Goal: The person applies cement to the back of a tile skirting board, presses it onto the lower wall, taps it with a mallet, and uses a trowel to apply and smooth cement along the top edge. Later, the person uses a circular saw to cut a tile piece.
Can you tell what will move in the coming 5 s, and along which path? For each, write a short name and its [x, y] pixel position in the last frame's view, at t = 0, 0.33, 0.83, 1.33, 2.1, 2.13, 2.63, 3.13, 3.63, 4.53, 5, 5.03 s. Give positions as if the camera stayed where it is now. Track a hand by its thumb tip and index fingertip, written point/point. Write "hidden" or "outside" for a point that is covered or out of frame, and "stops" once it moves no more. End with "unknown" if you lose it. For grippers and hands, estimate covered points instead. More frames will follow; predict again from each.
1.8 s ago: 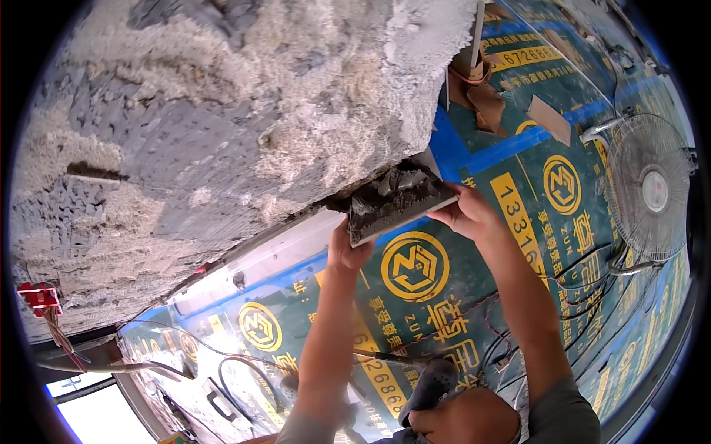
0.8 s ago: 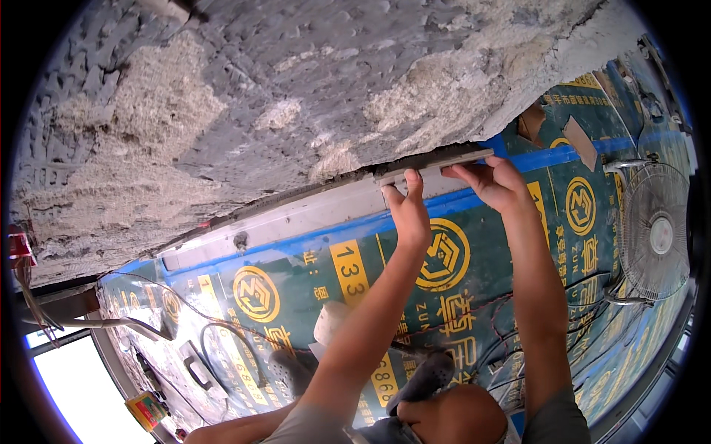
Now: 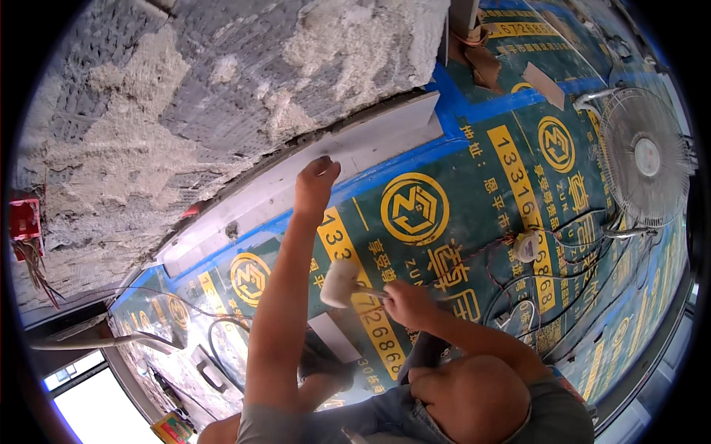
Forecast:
white rubber mallet: [341, 283] [439, 182] [420, 150] [409, 145] [406, 144] [406, 144] [416, 157] [408, 144] [401, 144] [415, 178] [398, 152] [399, 153]
left hand: [333, 168]/[331, 164] [351, 128]/[358, 146] [350, 121]/[345, 150] [364, 118]/[352, 146] [365, 120]/[357, 144] [361, 126]/[355, 148] [338, 143]/[324, 154] [339, 143]/[327, 153] [341, 142]/[328, 152] [308, 178]/[330, 143] stops
right hand: [386, 299]/[391, 294] [432, 224]/[420, 240] [408, 180]/[402, 203] [409, 182]/[404, 205] [407, 174]/[405, 200] [408, 174]/[405, 200] [408, 186]/[402, 208] [403, 179]/[396, 201] [392, 181]/[385, 203] [412, 209]/[404, 228] [393, 177]/[386, 197] [393, 177]/[386, 197]

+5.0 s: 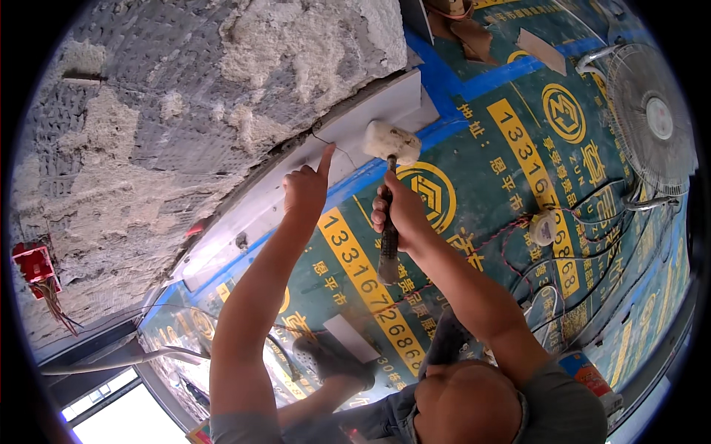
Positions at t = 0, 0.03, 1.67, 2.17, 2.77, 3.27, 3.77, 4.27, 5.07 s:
white rubber mallet: [391, 143] [392, 144] [491, 199] stops
small rectangular tile offcut: [351, 339] [351, 339] [351, 339] [344, 343] [351, 329] [362, 314] [354, 276] [326, 163] [316, 144]
right hand: [388, 170]/[383, 192] [388, 170]/[383, 192] [409, 261]/[414, 248] [343, 329]/[334, 317] [348, 298]/[356, 295] [333, 250]/[340, 244] [375, 264]/[359, 257] [354, 159]/[349, 161] [344, 143]/[344, 149]

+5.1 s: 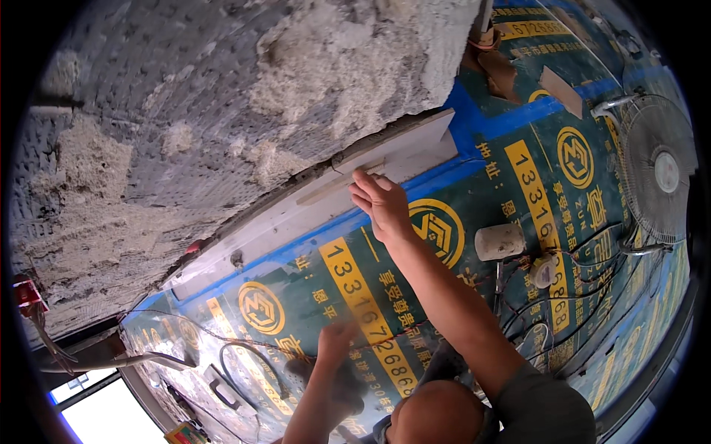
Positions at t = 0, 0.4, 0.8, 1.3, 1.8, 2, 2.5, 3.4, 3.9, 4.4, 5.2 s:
grey skirting tile with cement backing: [397, 143] [397, 143] [397, 143] [397, 143] [397, 143] [397, 143] [397, 143] [397, 143] [395, 143] [399, 141] [411, 135]
small rectangular tile offcut: [340, 184] [346, 182] [369, 248] [454, 282] [456, 239] [446, 273] [454, 280] [487, 257] stops
green-handled trowel: hidden hidden hidden hidden hidden outside [601, 347] [492, 145] [467, 152] [457, 148] [473, 158]
left hand: [352, 323]/[353, 329] [350, 306]/[349, 313] [332, 286]/[327, 282] [418, 285]/[417, 260] [455, 246]/[431, 205] [462, 257]/[425, 218] [471, 262]/[436, 216] [371, 134]/[386, 153] [372, 134]/[379, 158] [381, 131]/[381, 156] [387, 129]/[392, 143]
right hand: [358, 173]/[356, 176] [352, 173]/[350, 181] [363, 232]/[363, 227] [479, 335]/[477, 324] outside outside [564, 395]/[566, 388] [504, 172]/[499, 192] [472, 204]/[479, 199] [462, 209]/[471, 200] [505, 253]/[510, 229]

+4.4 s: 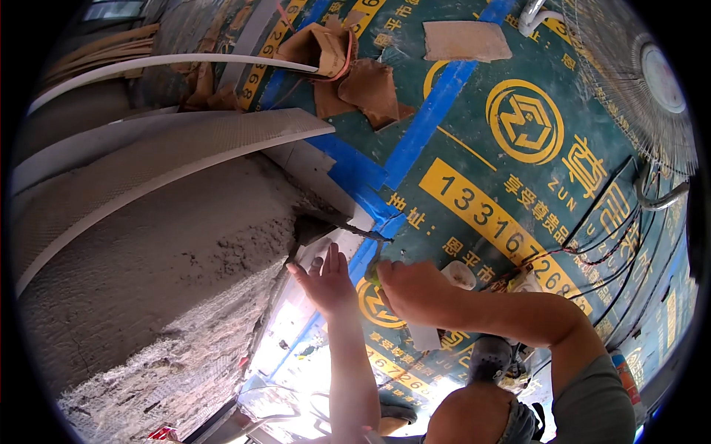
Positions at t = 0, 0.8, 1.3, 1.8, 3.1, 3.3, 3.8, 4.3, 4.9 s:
green-handled trowel: [358, 231] [349, 267] [342, 229] [408, 261] [363, 229] [350, 229] [336, 254] [386, 247] [367, 304]
left hand: [285, 267]/[319, 254] [285, 267]/[315, 246] [285, 264]/[317, 250] [285, 264]/[318, 248] [284, 266]/[317, 250] [283, 267]/[317, 249] [310, 258]/[309, 251] [297, 267]/[323, 252] [322, 291]/[314, 283]
right hand: [382, 291]/[392, 275] [411, 340]/[416, 313] [375, 290]/[375, 264] [436, 318]/[432, 284] [399, 202]/[411, 229] [389, 200]/[403, 229] [385, 212]/[405, 249] [458, 204]/[456, 254] [427, 352]/[428, 346]

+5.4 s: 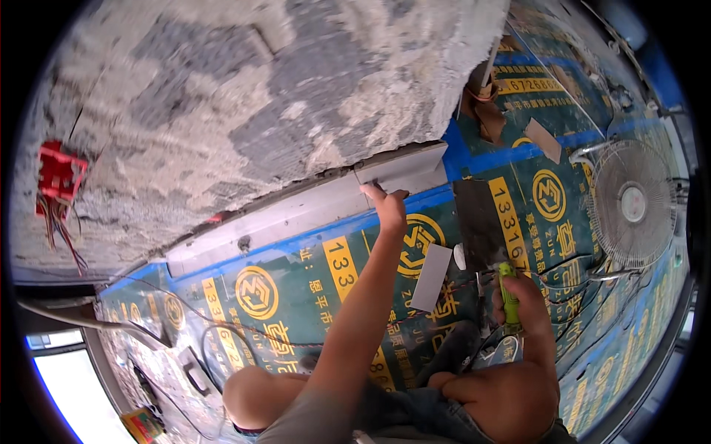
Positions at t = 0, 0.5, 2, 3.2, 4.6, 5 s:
small rectangular tile offcut: [431, 279] [431, 279] [431, 279] [437, 258] [233, 365] [232, 365]
green-handled trowel: [481, 231] [426, 225] [382, 222] [514, 237] [251, 269] [234, 271]
left hand: [403, 191]/[364, 183] [395, 194]/[368, 177] [358, 205]/[375, 195] [448, 276]/[426, 247] [238, 367]/[224, 360] [237, 374]/[225, 365]
right hand: [507, 277]/[497, 284] [437, 266]/[434, 271] [439, 244]/[432, 258] [550, 290]/[537, 289] [262, 297]/[268, 298] [239, 304]/[243, 305]

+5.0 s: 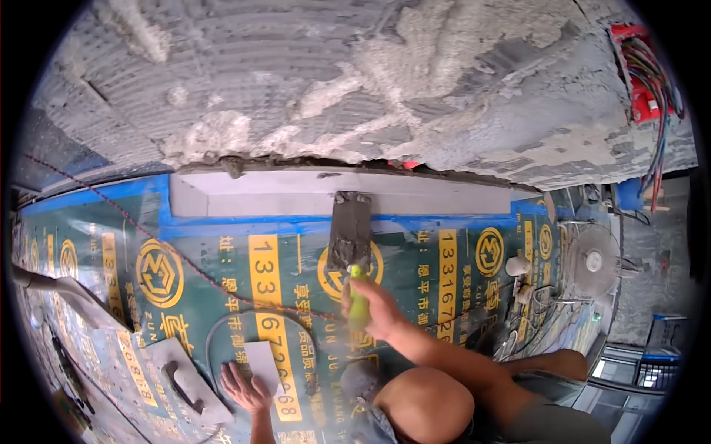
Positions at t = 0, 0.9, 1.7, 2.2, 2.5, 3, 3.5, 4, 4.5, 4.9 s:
green-handled trowel: [351, 235] [405, 212] [417, 215] [429, 230] [406, 217] [367, 237] [377, 207] [280, 225] [252, 217] [234, 232]
right hand: [354, 282]/[350, 284] [389, 258]/[407, 245] [376, 258]/[404, 242] [407, 289]/[425, 275] [388, 279]/[407, 265] [370, 309]/[375, 289] [384, 280]/[389, 277] [317, 299]/[317, 301] [306, 263]/[320, 282] [292, 266]/[289, 285]

